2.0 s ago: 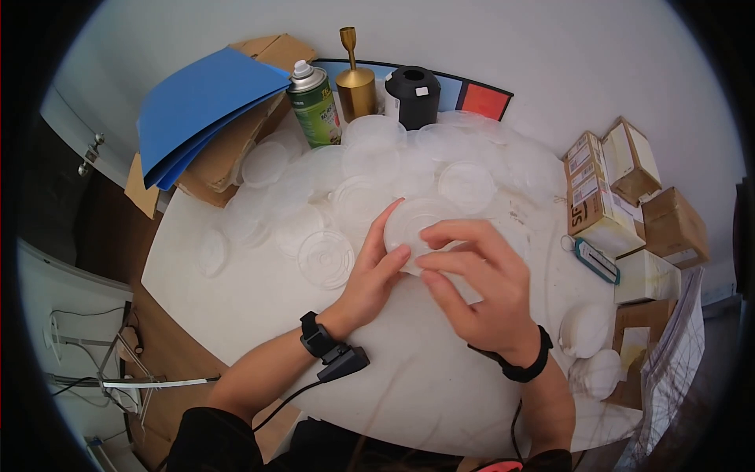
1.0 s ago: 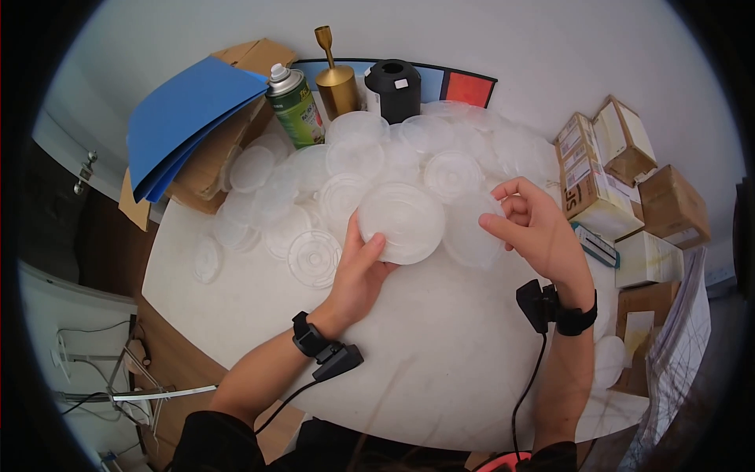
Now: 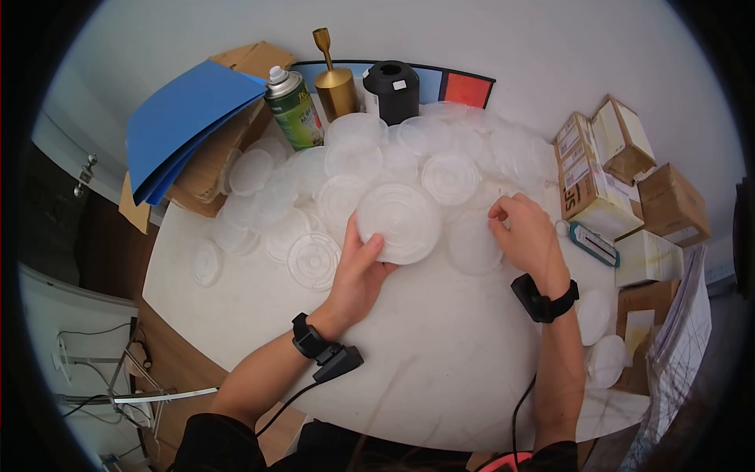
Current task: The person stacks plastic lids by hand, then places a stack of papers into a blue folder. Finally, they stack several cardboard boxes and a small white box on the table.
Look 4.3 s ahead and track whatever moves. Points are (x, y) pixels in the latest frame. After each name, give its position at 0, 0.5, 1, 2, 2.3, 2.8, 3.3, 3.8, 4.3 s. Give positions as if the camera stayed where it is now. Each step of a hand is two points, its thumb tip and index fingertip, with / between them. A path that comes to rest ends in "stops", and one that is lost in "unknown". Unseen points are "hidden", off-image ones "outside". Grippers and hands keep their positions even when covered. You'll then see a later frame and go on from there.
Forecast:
stack of translucent plastic lids: (399, 223) (400, 224) (400, 223) (396, 221) (396, 222) (398, 221) (408, 228) (416, 231) (424, 241)
translucent round plastic lid: (475, 243) (475, 245) (470, 220) (464, 214) (472, 210) (473, 210) (495, 230) (433, 238) (422, 245)
left hand: (379, 233)/(374, 195) (381, 233)/(375, 196) (379, 232)/(375, 194) (376, 232)/(376, 196) (376, 232)/(377, 197) (377, 232)/(378, 197) (391, 238)/(384, 197) (378, 234)/(390, 197) (382, 239)/(403, 202)
right hand: (498, 219)/(500, 215) (504, 229)/(503, 226) (489, 215)/(494, 215) (488, 211)/(489, 201) (501, 205)/(501, 207) (503, 204)/(504, 210) (545, 206)/(528, 188) (478, 227)/(477, 201) (427, 240)/(425, 220)

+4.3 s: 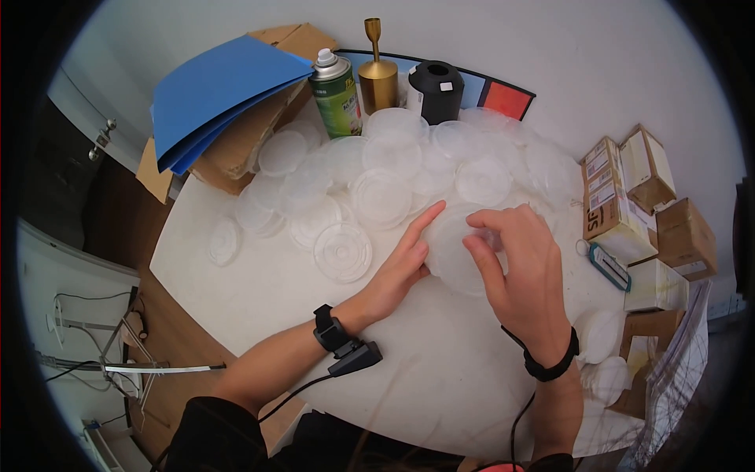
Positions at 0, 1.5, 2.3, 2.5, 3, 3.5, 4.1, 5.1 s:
stack of translucent plastic lids: (462, 245) (440, 227) (446, 224) (444, 226) (445, 233) (429, 225) (449, 229) (452, 225)
translucent round plastic lid: hidden (521, 223) (448, 217) hidden hidden hidden hidden hidden
translucent round plastic lid: (484, 182) (484, 182) (484, 182) (484, 182) (484, 182) (484, 183) (461, 221) (452, 221)
left hand: (425, 238)/(443, 204) (424, 234)/(420, 199) (400, 219)/(421, 195) (416, 233)/(421, 195) (425, 240)/(420, 197) (401, 227)/(418, 203) (424, 233)/(423, 197) (405, 223)/(425, 196)
right hand: (472, 244)/(474, 225) (550, 210)/(557, 209) (471, 266)/(469, 255) (465, 275)/(465, 265) (451, 260)/(447, 223) (508, 212)/(504, 196) (511, 243)/(506, 240) (448, 269)/(449, 265)

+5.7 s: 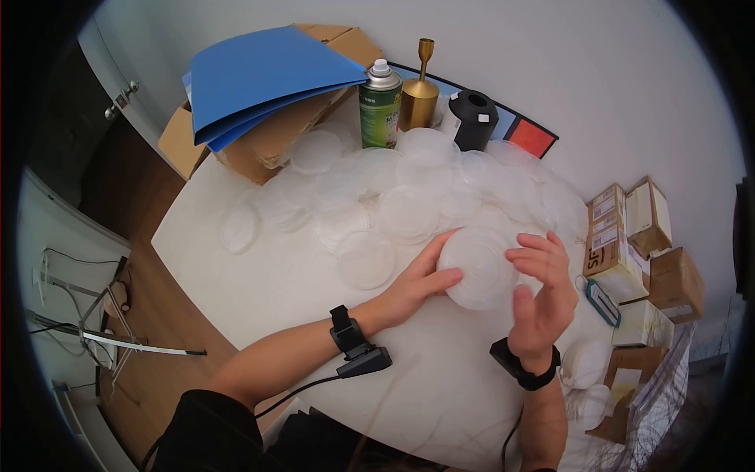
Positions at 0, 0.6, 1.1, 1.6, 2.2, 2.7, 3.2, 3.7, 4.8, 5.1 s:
stack of translucent plastic lids: (478, 268) (441, 356) (449, 363) (438, 388) (478, 264) (473, 255) (471, 252) (466, 247) (432, 390) (481, 272)
translucent round plastic lid: (408, 212) (404, 218) (420, 211) (375, 252) (550, 212) (474, 248) (470, 245) (467, 243) hidden hidden
clear ribbed round plastic lid: (366, 260) (366, 260) (366, 260) (366, 260) (366, 260) (366, 260) (366, 260) (366, 260) (367, 253) (525, 199)
left hand: (458, 271)/(464, 232) (423, 337)/(478, 335) (430, 348)/(476, 346) (426, 376)/(470, 379) (456, 261)/(465, 236) (433, 239)/(456, 221) (435, 242)/(447, 220) (447, 251)/(447, 222) (424, 362)/(472, 360) (455, 270)/(471, 245)
right hand: (508, 281)/(516, 264) (422, 228)/(442, 221) (435, 223)/(444, 215) (401, 245)/(406, 256) (570, 199)/(561, 209) (486, 228)/(493, 213) (492, 229)/(498, 214) (479, 230)/(490, 214) (388, 251)/(390, 252) (561, 204)/(553, 179)

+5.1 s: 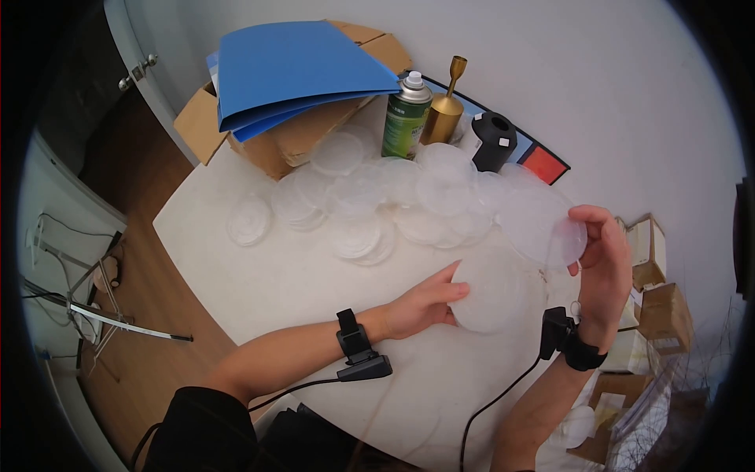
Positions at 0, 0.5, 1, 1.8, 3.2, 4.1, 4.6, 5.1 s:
stack of translucent plastic lids: (490, 291) (476, 264) (483, 266) (463, 381) (477, 275) (476, 262) (462, 247) (459, 250)
clear ribbed round plastic lid: (543, 229) (489, 256) (490, 262) hidden hidden hidden hidden hidden
translucent round plastic lid: hidden hidden hidden (490, 252) (509, 267) (485, 258) hidden hidden
left hand: (467, 288)/(481, 264) (438, 248)/(458, 232) (448, 256)/(461, 234) (459, 366)/(493, 354) (451, 259)/(460, 234) (460, 268)/(460, 235) (431, 241)/(460, 232) (431, 245)/(455, 234)
right hand: (575, 238)/(570, 214) (508, 261)/(511, 232) (506, 266)/(505, 236) (512, 261)/(526, 257) (534, 277)/(551, 267) (497, 270)/(508, 265) (517, 260)/(523, 261) (532, 261)/(535, 261)

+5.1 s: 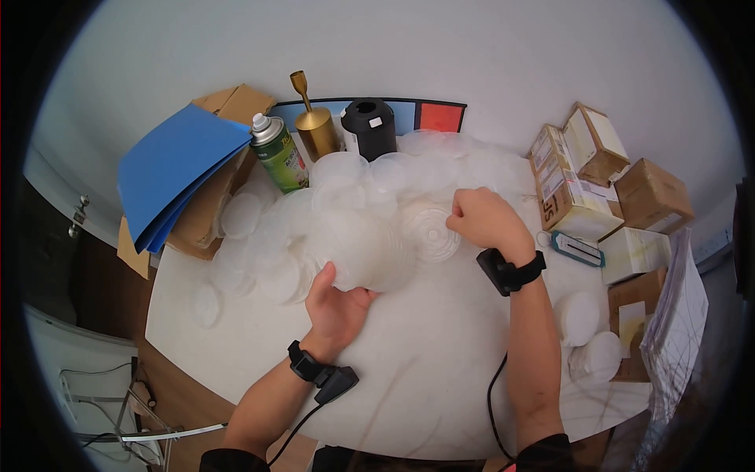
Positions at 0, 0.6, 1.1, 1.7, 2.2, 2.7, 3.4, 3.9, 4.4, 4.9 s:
stack of translucent plastic lids: (363, 250) (384, 255) (388, 255) (381, 255) (384, 258) (388, 261) (387, 254) (372, 255) (371, 261) (374, 255)
translucent round plastic lid: (429, 230) (392, 204) (375, 246) (375, 251) hidden hidden hidden hidden hidden hidden
translucent round plastic lid: hidden hidden hidden hidden (480, 174) (497, 179) (399, 217) (361, 246) (359, 255) hidden
left hand: (328, 262)/(358, 237) (344, 255)/(381, 235) (347, 256)/(375, 231) (353, 262)/(370, 232) (364, 274)/(372, 238) (371, 277)/(378, 243) (371, 270)/(369, 231) (346, 257)/(370, 232) (343, 259)/(372, 234) (360, 267)/(363, 232)
right hand: (458, 220)/(463, 218) (432, 211)/(419, 192) (407, 252)/(407, 237) (388, 255)/(374, 230) (485, 170)/(494, 154) (514, 205)/(517, 195) (438, 207)/(432, 175) (391, 261)/(369, 212) (388, 279)/(360, 233) (388, 272)/(364, 228)

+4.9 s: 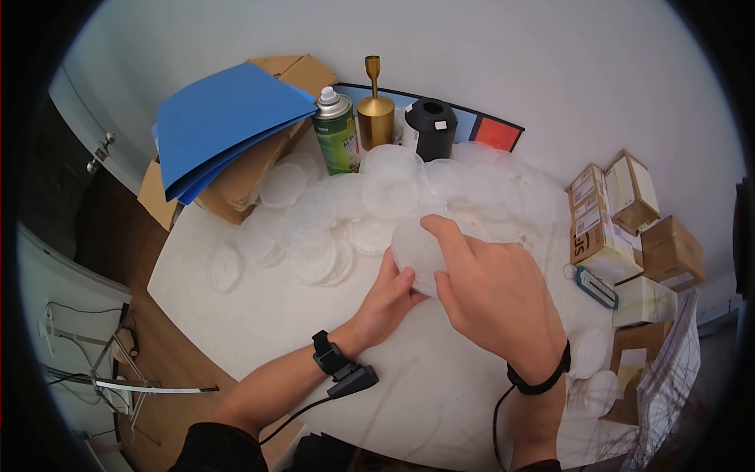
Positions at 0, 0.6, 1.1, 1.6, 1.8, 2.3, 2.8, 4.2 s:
stack of translucent plastic lids: (429, 256) (434, 269) (418, 266) (403, 279) (436, 279) (435, 276) (432, 260) (430, 253)
translucent round plastic lid: hidden hidden (550, 205) (550, 205) (550, 205) (545, 205) (529, 174) (408, 359)
left hand: (411, 265)/(414, 230) (417, 277)/(427, 242) (378, 260)/(421, 251) (366, 259)/(416, 258) (403, 278)/(433, 262) (408, 279)/(431, 258) (419, 274)/(414, 233) (414, 267)/(403, 229)
right hand: (447, 276)/(435, 227) (441, 262)/(440, 218) (568, 230)/(568, 224) (564, 228)/(566, 225) (580, 207)/(581, 205) (560, 229)/(563, 223) (548, 197)/(542, 165) (421, 339)/(423, 332)

